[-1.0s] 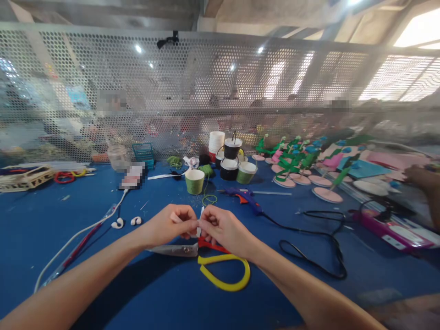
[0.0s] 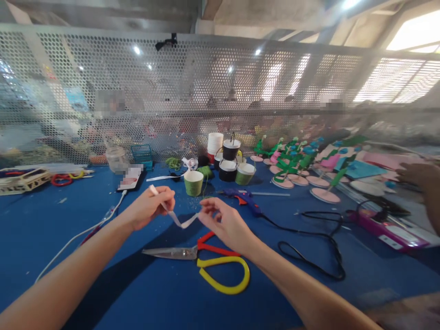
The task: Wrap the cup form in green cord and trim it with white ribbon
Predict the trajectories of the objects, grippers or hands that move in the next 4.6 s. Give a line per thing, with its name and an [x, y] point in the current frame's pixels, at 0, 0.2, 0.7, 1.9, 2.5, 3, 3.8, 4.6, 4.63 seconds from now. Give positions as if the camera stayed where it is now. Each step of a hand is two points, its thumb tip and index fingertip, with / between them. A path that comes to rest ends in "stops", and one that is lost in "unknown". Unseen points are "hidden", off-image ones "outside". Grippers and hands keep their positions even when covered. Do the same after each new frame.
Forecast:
white ribbon strip: [176, 219] [190, 217] [182, 222] [191, 231] stops
green cord-wrapped cup: [193, 183] [193, 183] [193, 183] [193, 180] [192, 200] [190, 200] [194, 220] [179, 203] [177, 203]
blue hot glue gun: [243, 198] [243, 198] [243, 198] [243, 198] [243, 198] [243, 198] [253, 176] [230, 185] [230, 187]
loose green cord: [207, 195] [207, 195] [207, 195] [207, 195] [207, 198] [209, 186] [200, 195] stops
left hand: [179, 193]/[170, 206] [186, 200]/[186, 201] [173, 191]/[174, 181] [191, 186]/[185, 185] [190, 209]/[190, 195] [193, 211]/[192, 193] [199, 220]/[198, 207] [186, 206]/[183, 192] [185, 206]/[182, 192]
right hand: [198, 215]/[198, 208] [190, 229]/[190, 228] [197, 231]/[195, 231] [218, 192]/[213, 196] [204, 208]/[205, 204] [212, 159]/[209, 157] [255, 188]/[253, 183] [226, 198]/[225, 201] [225, 199]/[225, 203]

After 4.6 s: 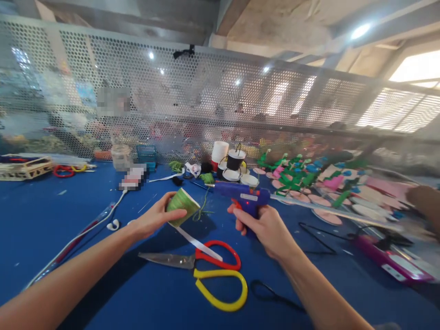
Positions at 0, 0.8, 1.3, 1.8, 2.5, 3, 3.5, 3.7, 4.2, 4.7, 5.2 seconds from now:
blue hot glue gun: [246, 197] [236, 214] [237, 212] [236, 211] [236, 213] [235, 213] [238, 210] [236, 215] [238, 210] [237, 211] [235, 213]
left hand: [188, 211]/[185, 197] [187, 205]/[181, 199] [187, 204]/[182, 201] [188, 203]/[184, 206] [187, 200]/[185, 210] [188, 200]/[187, 211] [188, 201]/[184, 209] [189, 202]/[184, 210] [189, 208]/[186, 208] [188, 205]/[185, 207] [186, 201]/[184, 204]
right hand: [231, 209]/[229, 213] [226, 223]/[230, 234] [227, 221]/[241, 237] [226, 219]/[238, 240] [225, 221]/[237, 240] [225, 223]/[233, 238] [227, 218]/[235, 235] [226, 224]/[235, 240] [228, 218]/[234, 236] [228, 219]/[235, 237] [226, 222]/[233, 240]

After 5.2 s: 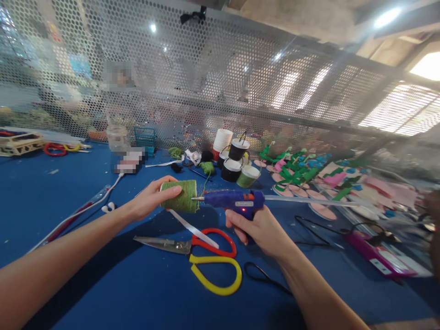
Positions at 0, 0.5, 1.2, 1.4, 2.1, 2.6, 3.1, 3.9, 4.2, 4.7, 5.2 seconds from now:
white ribbon strip: [190, 227] [190, 227] [190, 227] [190, 227] [190, 227] [190, 227] [186, 228] [178, 216] [172, 209] [176, 203] [174, 197]
green cord-wrapped cup: [179, 195] [182, 199] [170, 176] [170, 178] [151, 167] [152, 167] [183, 188] [189, 194] stops
blue hot glue gun: [237, 201] [241, 197] [238, 196] [239, 187] [244, 204] stops
loose green cord: [205, 187] [205, 187] [205, 187] [205, 187] [193, 197] [195, 179] [198, 175] stops
left hand: [184, 187]/[181, 190] [186, 196]/[183, 191] [175, 179]/[172, 173] [176, 186]/[174, 174] [164, 172]/[157, 160] [165, 172]/[156, 161] [190, 202]/[183, 183] [186, 213]/[179, 216] [177, 207]/[168, 209] [180, 203]/[174, 208] [176, 197]/[170, 199]
right hand: [224, 210]/[230, 228] [227, 204]/[230, 222] [226, 206]/[227, 209] [230, 193]/[234, 200] [204, 205]/[203, 195] [203, 160]/[205, 146] [190, 228]/[191, 231] [193, 209]/[193, 215] [197, 210]/[198, 215] [195, 207]/[198, 211] [196, 201]/[198, 206]

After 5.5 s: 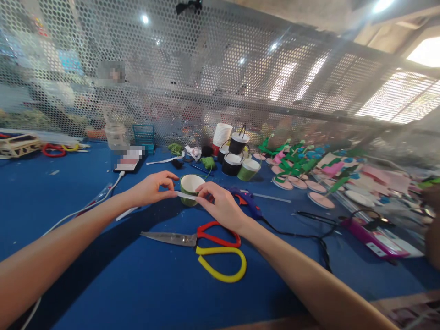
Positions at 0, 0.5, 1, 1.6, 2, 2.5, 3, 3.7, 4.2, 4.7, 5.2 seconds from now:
white ribbon strip: [177, 193] [181, 192] [182, 190] [182, 183] [183, 182] [184, 181] [186, 187] [187, 197] [186, 195] [189, 200] [196, 205]
green cord-wrapped cup: [191, 190] [191, 190] [191, 190] [194, 189] [194, 189] [195, 190] [196, 204] [197, 218] [195, 216] [197, 219] [198, 222]
left hand: [178, 194]/[170, 196] [183, 194]/[174, 197] [186, 192]/[175, 195] [186, 183]/[177, 187] [185, 182]/[179, 185] [187, 180]/[181, 183] [188, 187]/[180, 191] [189, 196]/[185, 205] [187, 194]/[180, 203] [192, 198]/[184, 206] [194, 203]/[190, 210]
right hand: [198, 197]/[200, 202] [202, 193]/[206, 196] [202, 193]/[206, 194] [202, 186]/[205, 187] [202, 185]/[205, 186] [202, 185]/[205, 183] [205, 191]/[207, 196] [209, 200]/[211, 205] [217, 193]/[205, 199] [209, 196]/[206, 204] [199, 202]/[204, 210]

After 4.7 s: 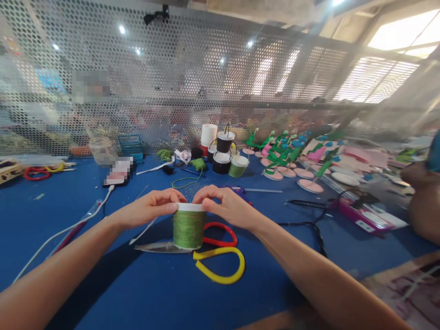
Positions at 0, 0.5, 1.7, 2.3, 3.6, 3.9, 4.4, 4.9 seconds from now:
white ribbon strip: [179, 207] [189, 211] [187, 208] [188, 211] [183, 204] [184, 207] [188, 218] [180, 198]
green cord-wrapped cup: [188, 226] [192, 229] [196, 224] [195, 227] [195, 227] [194, 227] [194, 236] [192, 212]
left hand: [181, 206]/[176, 215] [186, 210]/[183, 217] [186, 210]/[183, 216] [187, 212]/[182, 218] [180, 209]/[178, 217] [183, 210]/[180, 218] [188, 217]/[184, 222] [184, 207]/[185, 189]
right hand: [197, 201]/[197, 209] [190, 208]/[197, 216] [205, 193]/[198, 206] [193, 205]/[199, 214] [210, 193]/[200, 209] [216, 185]/[195, 205] [190, 216]/[199, 222] [196, 201]/[196, 207]

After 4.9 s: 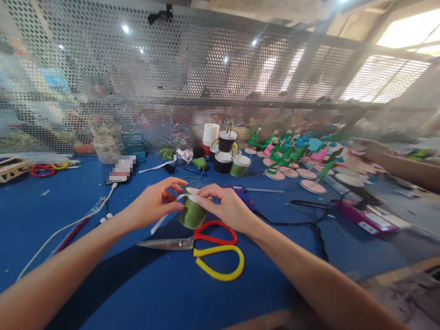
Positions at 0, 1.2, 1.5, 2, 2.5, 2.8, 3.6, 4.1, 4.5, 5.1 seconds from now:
white ribbon strip: [181, 196] [185, 211] [184, 205] [177, 221] [173, 222] [171, 221] [172, 223] [173, 223] [174, 225] [175, 227]
green cord-wrapped cup: [193, 210] [179, 188] [182, 183] [179, 202] [173, 206] [172, 207] [175, 209] stops
blue hot glue gun: [239, 194] [239, 194] [236, 192] [234, 171] [229, 202] [227, 203] [227, 199] [227, 199] [228, 201] [230, 198]
left hand: [185, 205]/[187, 187] [189, 198]/[179, 184] [192, 198]/[186, 177] [185, 212]/[185, 194] [180, 209]/[180, 196] [179, 208]/[180, 197] [181, 215]/[182, 199] [180, 213]/[182, 199] [182, 217]/[183, 197] [181, 219]/[184, 195]
right hand: [197, 199]/[197, 205] [235, 183]/[236, 188] [242, 202]/[244, 202] [229, 184]/[240, 190] [220, 214]/[221, 216] [220, 215]/[222, 219] [221, 211]/[222, 217] [221, 214]/[228, 222] [220, 214]/[236, 223] [221, 213]/[239, 223]

